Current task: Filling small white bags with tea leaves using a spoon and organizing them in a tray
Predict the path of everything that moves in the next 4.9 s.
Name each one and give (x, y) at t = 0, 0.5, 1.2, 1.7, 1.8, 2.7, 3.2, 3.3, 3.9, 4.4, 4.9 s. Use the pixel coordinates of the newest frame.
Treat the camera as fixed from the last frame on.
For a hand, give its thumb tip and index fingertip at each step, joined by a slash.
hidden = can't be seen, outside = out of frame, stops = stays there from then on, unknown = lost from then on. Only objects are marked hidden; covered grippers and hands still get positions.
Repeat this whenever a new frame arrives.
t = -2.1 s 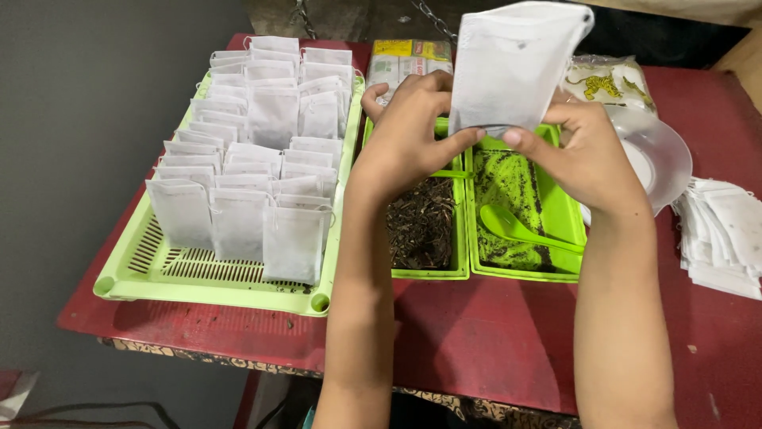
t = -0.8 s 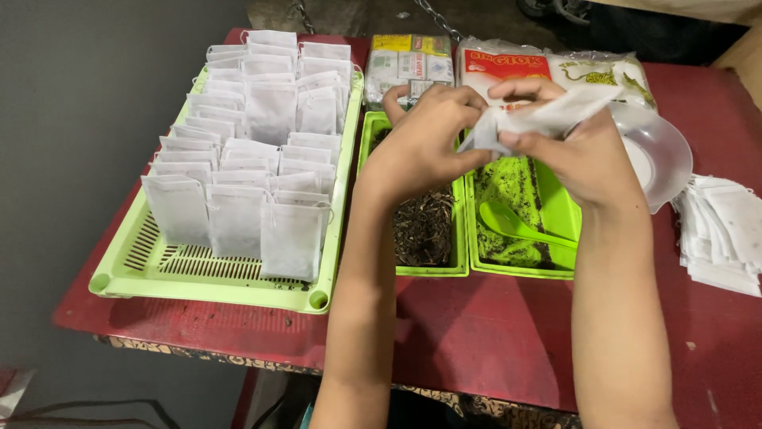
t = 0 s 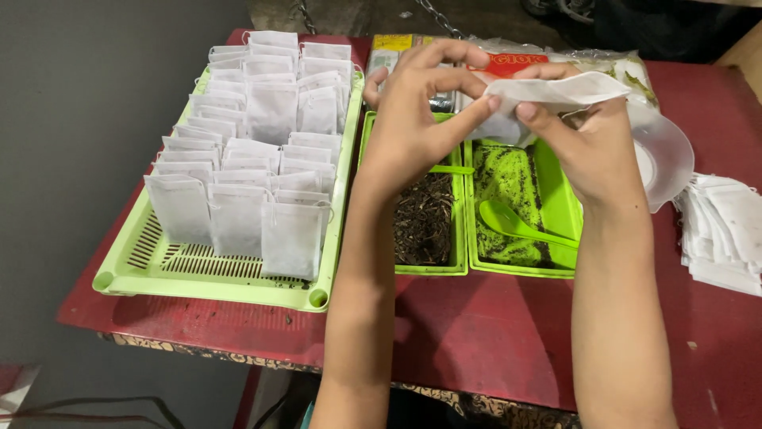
white drawstring tea bag: (545, 100) (536, 103) (551, 67) (554, 78) (540, 72) (521, 127) (509, 134) (504, 136) (515, 143) (490, 137) (490, 143)
left hand: (498, 101)/(484, 109) (486, 113)/(473, 120) (530, 140)/(504, 124) (532, 147)/(500, 145) (524, 148)/(489, 142) (512, 129)/(497, 89) (493, 108)/(492, 97) (499, 109)/(495, 99) (511, 118)/(510, 110) (483, 107)/(490, 105) (497, 113)/(488, 116)
right hand: (518, 107)/(523, 79) (510, 125)/(517, 75) (533, 106)/(536, 105) (526, 123)/(551, 51) (519, 126)/(533, 94) (524, 113)/(532, 94) (552, 98)/(523, 91) (533, 111)/(520, 92) (517, 120)/(537, 110) (512, 117)/(514, 100) (510, 113)/(514, 102)

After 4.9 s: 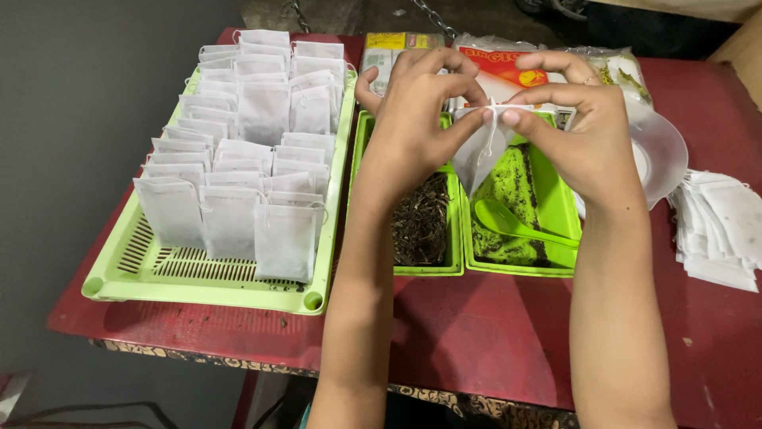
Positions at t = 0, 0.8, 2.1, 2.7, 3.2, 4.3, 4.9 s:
white drawstring tea bag: (483, 143) (433, 114) (437, 115) (424, 124) (405, 137) (415, 136) (412, 121)
green plastic spoon: (445, 169) (445, 169) (417, 157) (443, 134) (467, 94) hidden (439, 149)
left hand: (490, 112)/(481, 115) (438, 142)/(402, 139) (437, 146)/(411, 134) (422, 153)/(398, 152) (405, 171)/(377, 172) (432, 149)/(389, 160) (416, 144)/(386, 139)
right hand: (503, 112)/(507, 101) (453, 160)/(466, 150) (440, 162)/(454, 166) (491, 114)/(488, 122) (557, 72)/(552, 88) (519, 95)/(512, 79) (476, 141)/(479, 148)

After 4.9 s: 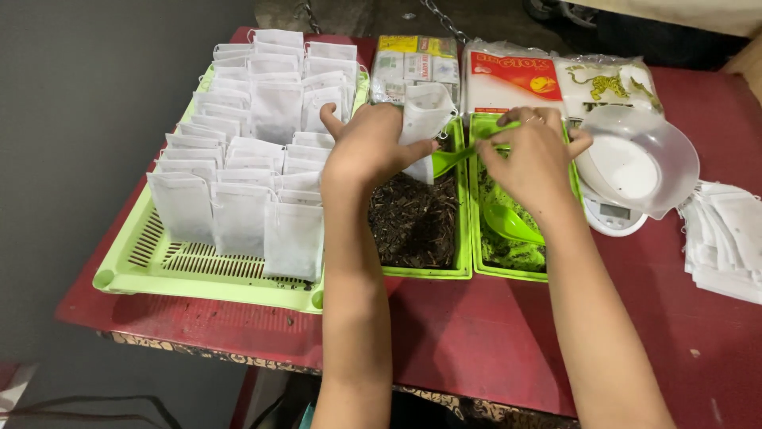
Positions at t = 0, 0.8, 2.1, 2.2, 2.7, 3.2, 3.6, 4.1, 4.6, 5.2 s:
white drawstring tea bag: (425, 125) (513, 121) (548, 105) (552, 110) (541, 107) (531, 124) (563, 99) (550, 100) (540, 111) (537, 101)
green plastic spoon: (462, 154) hidden hidden hidden hidden hidden hidden hidden hidden (419, 168)
left hand: (429, 148)/(399, 142) (503, 189)/(487, 116) (513, 156)/(482, 156) (512, 159)/(484, 158) (514, 159)/(473, 155) (530, 165)/(496, 156) (531, 150)/(498, 153) (528, 157)/(511, 156) (531, 162)/(524, 139) (532, 128)/(530, 130)
right hand: (488, 146)/(490, 153) (542, 106)/(542, 92) (536, 122)/(568, 75) (536, 125)/(561, 74) (523, 128)/(543, 78) (526, 123)/(527, 127) (541, 114)/(552, 103) (531, 119)/(536, 75) (517, 128)/(524, 97) (544, 107)/(541, 104)

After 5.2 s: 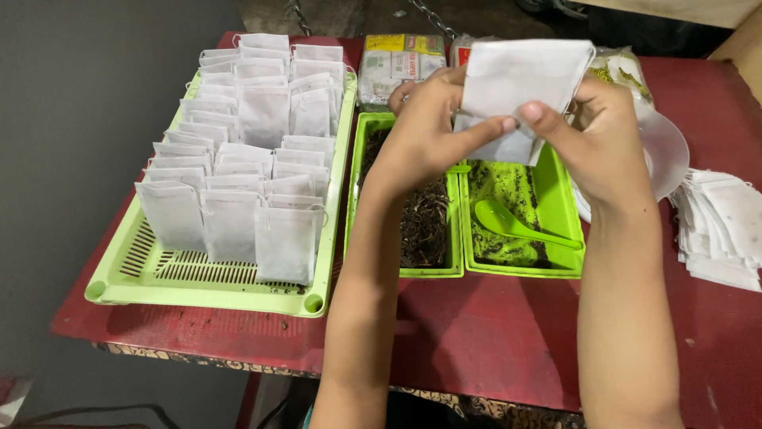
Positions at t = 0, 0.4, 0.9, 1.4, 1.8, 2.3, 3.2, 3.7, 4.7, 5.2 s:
white drawstring tea bag: (518, 98) (523, 91) (511, 95) (509, 109) (604, 93) (666, 96) (638, 119) (638, 119) (661, 109) (537, 76)
left hand: (513, 125)/(512, 127) (510, 101)/(505, 129) (493, 102)/(473, 124) (477, 117)/(473, 118) (565, 95)/(556, 108) (624, 94)/(621, 102) (615, 88)/(594, 86) (637, 78)/(604, 90) (630, 98)/(627, 98) (503, 60)/(503, 57)
right hand: (524, 103)/(523, 100) (524, 98)/(531, 107) (515, 112)/(518, 104) (532, 124)/(536, 120) (621, 105)/(631, 103) (687, 105)/(695, 106) (690, 113)/(694, 112) (697, 109)/(674, 142) (678, 117)/(692, 119) (564, 72)/(580, 66)

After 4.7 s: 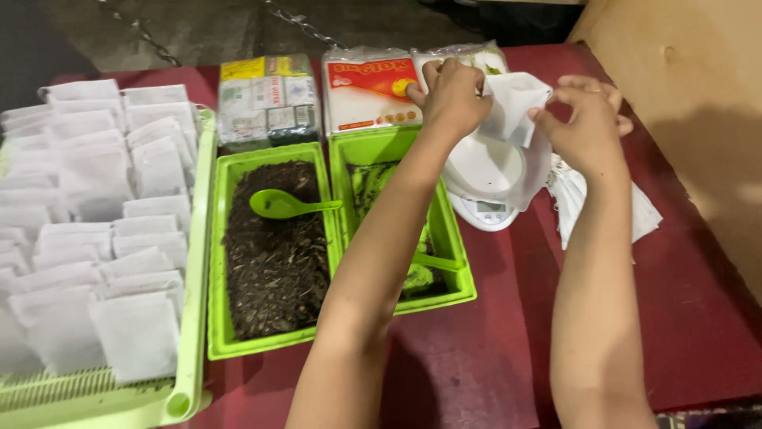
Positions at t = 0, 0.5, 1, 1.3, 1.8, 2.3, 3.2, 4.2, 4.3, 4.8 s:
white drawstring tea bag: (514, 107) (381, 97) (101, 144) (70, 182) (74, 190) (90, 194) stops
left hand: (485, 100)/(484, 100) (343, 84)/(343, 80) (46, 138)/(49, 132) (12, 173)/(25, 178) (49, 184)/(35, 192) (65, 196)/(67, 198) (406, 130)/(406, 135) (593, 188)/(592, 168) (584, 191)/(580, 169) (589, 170)/(584, 160)
right hand: (529, 114)/(542, 114) (403, 90)/(417, 83) (133, 132)/(137, 129) (97, 161)/(115, 166) (106, 167)/(105, 156) (139, 188)/(148, 184) (433, 127)/(427, 126) (605, 188)/(597, 181) (607, 192)/(623, 193) (603, 172)/(602, 167)

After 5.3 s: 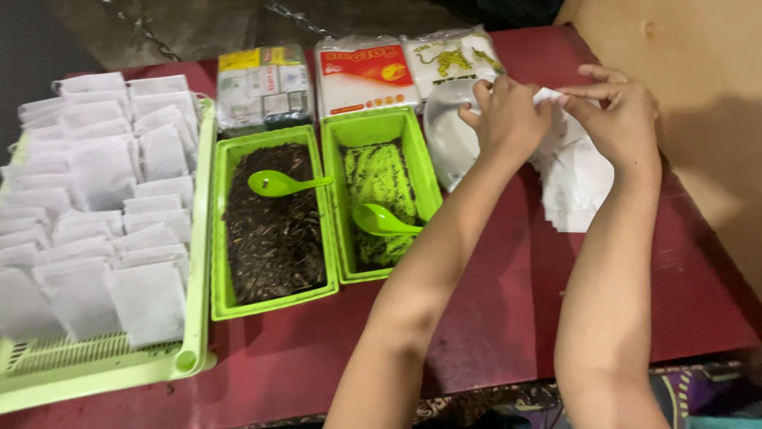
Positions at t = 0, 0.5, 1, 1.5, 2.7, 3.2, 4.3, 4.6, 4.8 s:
white drawstring tea bag: (560, 129) (414, 94) (321, 132) (306, 147) (328, 155) (329, 144) (325, 147) (320, 144) (317, 146)
left hand: (545, 103)/(540, 102) (425, 96)/(417, 74) (307, 123)/(316, 125) (279, 138)/(274, 134) (314, 141)/(303, 145) (308, 142)/(303, 133) (316, 137)/(304, 128) (300, 132)/(293, 128) (300, 132)/(296, 131)
right hand: (560, 97)/(563, 85) (420, 89)/(430, 84) (347, 112)/(334, 79) (334, 127)/(346, 119) (357, 129)/(328, 121) (341, 117)/(340, 109) (323, 126)/(329, 112) (334, 117)/(333, 106) (327, 143)/(318, 110)

